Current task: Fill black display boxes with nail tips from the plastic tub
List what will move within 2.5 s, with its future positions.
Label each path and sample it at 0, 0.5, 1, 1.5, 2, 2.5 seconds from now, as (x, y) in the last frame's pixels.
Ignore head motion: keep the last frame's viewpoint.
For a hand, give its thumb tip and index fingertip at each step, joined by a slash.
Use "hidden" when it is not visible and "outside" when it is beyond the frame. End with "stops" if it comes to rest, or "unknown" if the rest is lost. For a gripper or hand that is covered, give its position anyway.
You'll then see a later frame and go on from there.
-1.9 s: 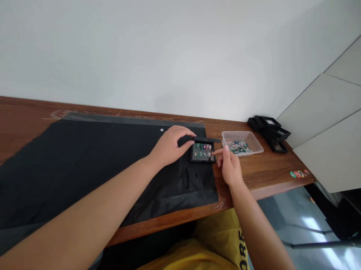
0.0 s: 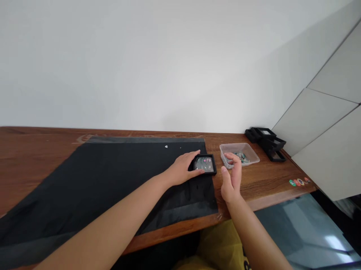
black display box with nail tips: (204, 165) (203, 163) (194, 170) (190, 171) (192, 167) (193, 160)
left hand: (203, 170)/(201, 151) (201, 166)/(201, 152) (196, 156)/(194, 148) (197, 157)/(196, 157) (197, 156)/(195, 153) (195, 148)/(192, 145)
right hand: (224, 167)/(225, 155) (209, 175)/(202, 163) (200, 180)/(193, 171) (197, 181)/(192, 179) (200, 174)/(208, 163) (200, 166)/(207, 162)

